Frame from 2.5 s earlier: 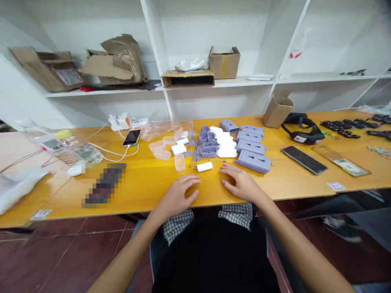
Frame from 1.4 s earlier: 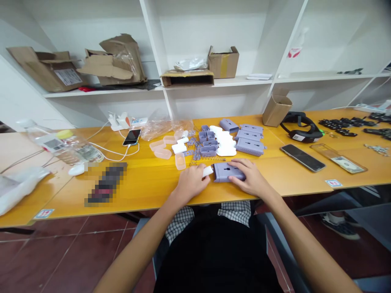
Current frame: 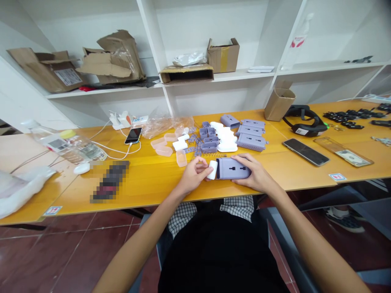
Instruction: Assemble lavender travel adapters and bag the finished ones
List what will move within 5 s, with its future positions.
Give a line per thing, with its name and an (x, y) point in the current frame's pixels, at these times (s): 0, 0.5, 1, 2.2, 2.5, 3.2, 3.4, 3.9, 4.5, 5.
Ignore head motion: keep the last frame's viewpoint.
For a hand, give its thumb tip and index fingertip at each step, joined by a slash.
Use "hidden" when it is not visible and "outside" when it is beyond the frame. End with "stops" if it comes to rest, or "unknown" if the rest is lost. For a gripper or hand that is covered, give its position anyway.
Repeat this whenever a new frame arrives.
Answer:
left hand: (215, 168)/(205, 166) (216, 170)/(207, 166) (217, 172)/(210, 161) (217, 181)/(218, 166) (217, 182)/(221, 167) (216, 183)/(221, 172) (216, 182)/(221, 172) (216, 182)/(220, 173) stops
right hand: (233, 178)/(229, 157) (233, 180)/(228, 158) (233, 182)/(228, 160) (233, 184)/(228, 160) stops

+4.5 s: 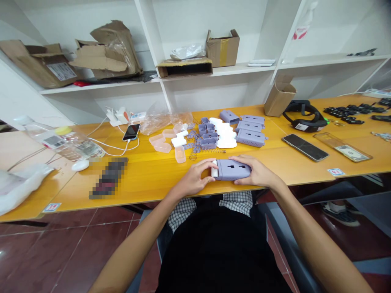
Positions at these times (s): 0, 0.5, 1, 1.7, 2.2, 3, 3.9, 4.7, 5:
lavender adapter housing: (233, 169) (233, 170) (233, 169) (232, 169) (232, 170) (233, 169) (233, 170) (223, 163) (228, 161)
white plastic insert: (214, 171) (214, 171) (215, 170) (215, 170) (214, 171) (214, 171) (214, 172) (206, 163) (211, 159)
left hand: (215, 178)/(218, 170) (214, 179)/(217, 172) (214, 179)/(217, 172) (215, 178)/(217, 172) (215, 178)/(216, 171) (216, 179)/(217, 173) (218, 183)/(219, 169) (210, 172)/(209, 153) (213, 169)/(207, 170)
right hand: (234, 182)/(228, 159) (234, 182)/(228, 159) (233, 183)/(228, 159) (234, 183)/(226, 159) (233, 183)/(226, 159) (233, 183)/(226, 159) (234, 183)/(227, 160) (221, 175)/(218, 152) (224, 172)/(224, 149)

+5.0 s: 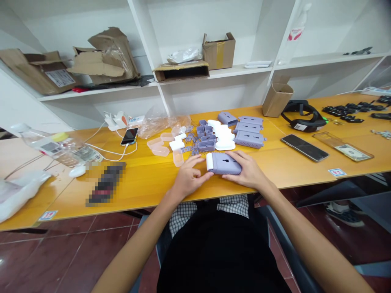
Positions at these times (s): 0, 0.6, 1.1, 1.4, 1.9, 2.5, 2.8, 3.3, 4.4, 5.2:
lavender adapter housing: (227, 164) (225, 166) (225, 167) (225, 167) (225, 167) (225, 166) (221, 163) (219, 161) stops
left hand: (211, 173)/(206, 174) (207, 178)/(202, 181) (201, 171)/(206, 158) (204, 172)/(209, 161) (200, 169)/(203, 169) (214, 178)/(210, 155) (208, 175)/(204, 152) (200, 171)/(201, 161) (194, 177)/(196, 166) (195, 177)/(194, 163)
right hand: (222, 176)/(222, 152) (223, 177)/(222, 155) (223, 178)/(221, 155) (224, 178)/(222, 156) (223, 178)/(221, 156) (224, 178)/(221, 155) (227, 173)/(223, 154) (229, 169)/(223, 156) (230, 168)/(234, 155) (230, 168)/(234, 155)

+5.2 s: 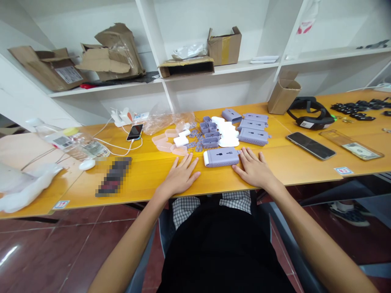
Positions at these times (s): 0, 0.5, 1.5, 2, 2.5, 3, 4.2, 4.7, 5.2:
translucent pink cap: (180, 151) (180, 151) (178, 149) (201, 159) (203, 160) (202, 161) (203, 160) (212, 157) (210, 158)
left hand: (199, 172)/(197, 159) (193, 168)/(195, 163) (180, 154)/(175, 141) (199, 170)/(201, 152) (202, 170)/(204, 153) (203, 170)/(201, 153) (194, 156)/(192, 151) (207, 158)/(208, 154) (197, 155)/(195, 149)
right hand: (233, 164)/(237, 151) (233, 165)/(237, 150) (226, 167)/(223, 150) (227, 169)/(224, 148) (226, 169)/(224, 151) (226, 169)/(223, 152) (227, 168)/(224, 151) stops

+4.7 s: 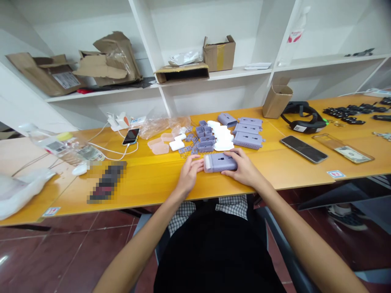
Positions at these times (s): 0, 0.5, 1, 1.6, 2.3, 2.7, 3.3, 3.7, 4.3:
lavender adapter housing: (222, 162) (222, 163) (222, 161) (215, 162) stops
white plastic insert: (208, 164) (205, 165) (209, 160) (198, 165) (194, 167) stops
translucent pink cap: (206, 164) (203, 165) (208, 160) (197, 165) (192, 168) stops
left hand: (202, 165)/(203, 161) (191, 161)/(190, 156) (207, 177)/(208, 173) (193, 174)/(193, 162) (193, 173)/(191, 162) unknown
right hand: (223, 172)/(222, 154) (223, 171)/(221, 155) (221, 171)/(220, 153) (226, 172)/(222, 150) (229, 168)/(231, 156) (229, 168)/(232, 156) (229, 168)/(232, 156) (229, 168)/(229, 158) (229, 169)/(227, 161)

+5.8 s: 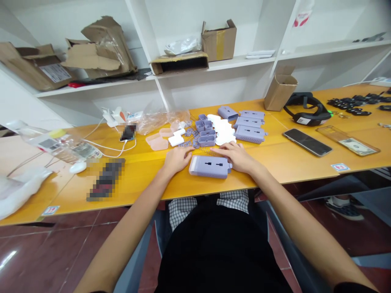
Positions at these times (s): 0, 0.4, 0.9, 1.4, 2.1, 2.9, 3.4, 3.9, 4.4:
small lavender slotted plate: (195, 143) (194, 141) (194, 145) (195, 149) (210, 146) (205, 145) stops
metal coil spring: (206, 151) (206, 151) (212, 152) (219, 141) (231, 137) (215, 125) (218, 133) stops
left hand: (190, 153)/(194, 150) (190, 154)/(191, 145) (194, 152)/(194, 150) (194, 155)/(194, 146) (210, 148)/(208, 144) (205, 151)/(203, 144) stops
right hand: (225, 156)/(211, 150) (225, 156)/(217, 159) (224, 152)/(231, 153) (224, 145)/(232, 145) (229, 137)/(230, 135) (206, 124)/(209, 124) (209, 143)/(211, 138) stops

